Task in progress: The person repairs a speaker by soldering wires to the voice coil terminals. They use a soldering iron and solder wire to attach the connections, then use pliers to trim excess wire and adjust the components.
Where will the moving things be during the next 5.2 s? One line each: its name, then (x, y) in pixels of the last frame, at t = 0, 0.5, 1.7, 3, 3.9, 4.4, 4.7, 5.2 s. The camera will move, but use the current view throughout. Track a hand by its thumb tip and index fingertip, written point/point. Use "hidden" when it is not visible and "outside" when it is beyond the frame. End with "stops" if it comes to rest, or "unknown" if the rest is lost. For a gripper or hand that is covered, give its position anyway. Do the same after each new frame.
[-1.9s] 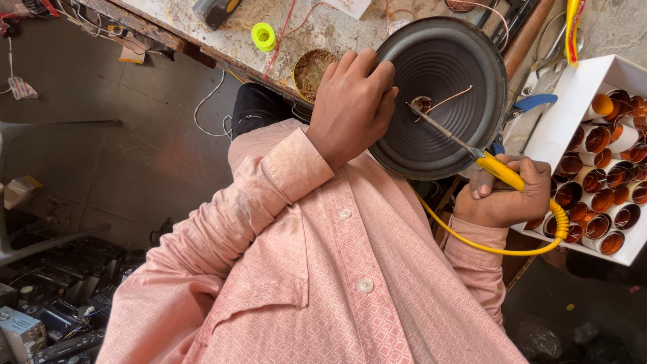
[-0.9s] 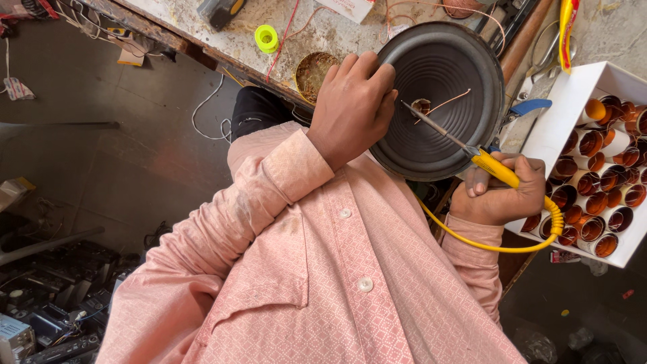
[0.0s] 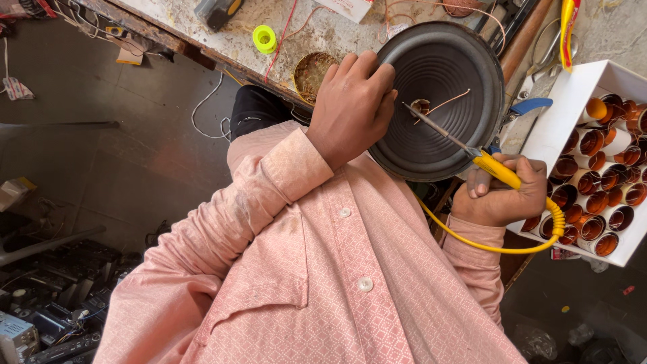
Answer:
yellow soldering iron: (485, 162) (484, 160) (500, 164) (520, 151) (331, 91) (323, 94) (287, 100) (160, 112)
left hand: (394, 95)/(385, 87) (393, 95)/(386, 85) (399, 96)/(387, 87) (361, 101)/(350, 88) (167, 96)/(156, 97) (143, 102)/(130, 103) (104, 98)/(92, 98) (113, 152)/(106, 152)
right hand: (529, 165)/(518, 167) (528, 163)/(518, 165) (547, 164)/(538, 167) (592, 166)/(567, 165) (354, 122)/(355, 115) (347, 120)/(354, 119) (315, 120)/(319, 121) (215, 121)/(224, 108)

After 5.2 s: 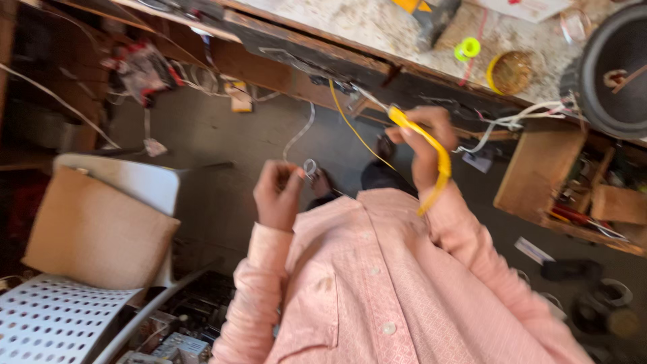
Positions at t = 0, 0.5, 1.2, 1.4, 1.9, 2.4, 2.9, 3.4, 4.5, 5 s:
yellow soldering iron: (399, 117) (319, 73) (323, 70) stops
round black speaker: (624, 73) (624, 73) (624, 73) (624, 73) (624, 73) (593, 86) (572, 90) (578, 83) (579, 72) (601, 69)
short copper lead wire: (632, 77) (632, 77) (632, 77) (632, 77) (632, 77) (606, 89) (577, 104) (575, 102) (565, 90) (565, 90)
left hand: (301, 171)/(294, 172) (250, 208)/(247, 209) (249, 142)/(246, 143) (285, 149)/(282, 149) (417, 130)/(408, 127) (505, 145)/(504, 140) (505, 152)/(505, 140) (517, 149)/(514, 132) (501, 113)/(515, 89) (525, 118)/(524, 95)
right hand: (408, 126)/(411, 115) (299, 68)/(311, 50) (335, 86)/(342, 61) (379, 107)/(384, 97) (625, 139)/(627, 135) (612, 96)/(608, 80) (582, 113)/(580, 108) (576, 103)/(584, 97) (560, 91)/(567, 87) (567, 91)/(572, 85)

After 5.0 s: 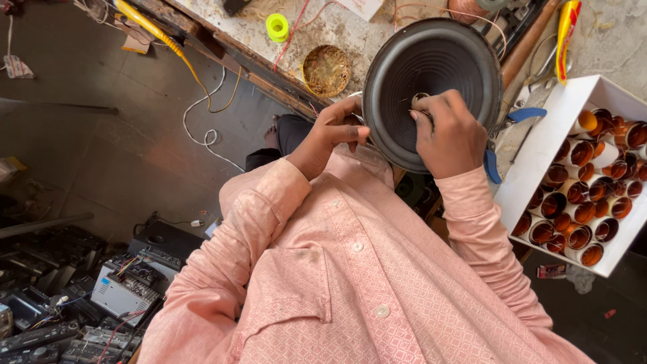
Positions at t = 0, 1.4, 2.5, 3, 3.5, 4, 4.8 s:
short copper lead wire: (421, 112) (428, 118) (419, 117) (416, 121) (423, 133) (425, 126) (437, 106)
left hand: (365, 130)/(376, 106) (382, 100)/(356, 85) (353, 110)/(346, 106) (389, 125)/(382, 103) (405, 124)/(409, 109) (427, 111)/(435, 103) (411, 123)/(410, 117)
right hand: (415, 112)/(419, 107) (466, 100)/(493, 66) (422, 127)/(426, 115) (418, 123)/(420, 113) (418, 130)/(430, 111) (426, 129)/(446, 103) (450, 109)/(453, 106)

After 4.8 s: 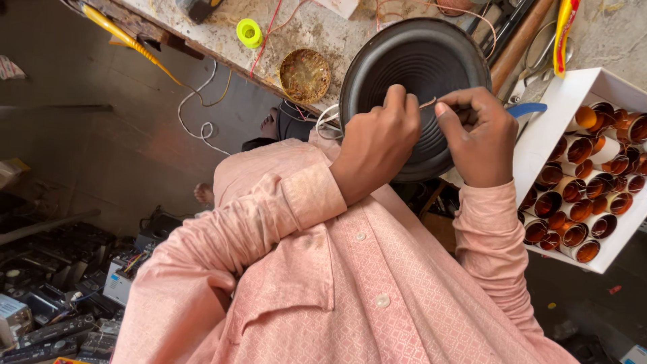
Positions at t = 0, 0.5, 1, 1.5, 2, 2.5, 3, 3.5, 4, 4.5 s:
short copper lead wire: (428, 103) (429, 104) (421, 101) (412, 99) (412, 99) (405, 113) (403, 116) (407, 122) (415, 131) (416, 121)
left hand: (400, 122)/(399, 116) (398, 125)/(405, 106) (396, 122)/(406, 95) (382, 135)/(388, 123) (403, 150)/(411, 132) (400, 166)/(403, 156) (382, 145)/(392, 131) (383, 132)/(398, 118) (415, 119)/(411, 111) (386, 165)/(400, 147)
right hand: (441, 106)/(444, 102) (440, 93)/(445, 89) (442, 119)/(448, 115) (413, 157)/(417, 148) (438, 119)/(430, 103) (419, 113)/(414, 103) (413, 113)/(418, 107) (414, 128)/(414, 121) (414, 136)/(423, 122) (443, 123)/(437, 111)

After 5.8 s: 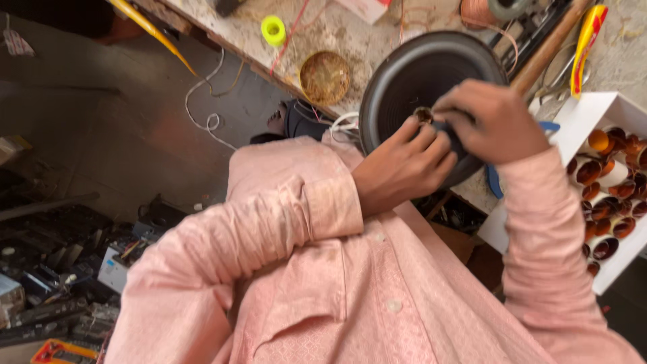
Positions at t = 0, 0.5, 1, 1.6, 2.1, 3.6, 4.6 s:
left hand: (432, 166)/(433, 157) (407, 139)/(421, 116) (421, 131)/(435, 113) (420, 125)/(432, 113) (404, 133)/(423, 113) stops
right hand: (439, 113)/(439, 104) (438, 131)/(441, 122) (445, 127)/(447, 118) (446, 125)/(448, 113) (446, 124)/(445, 115) stops

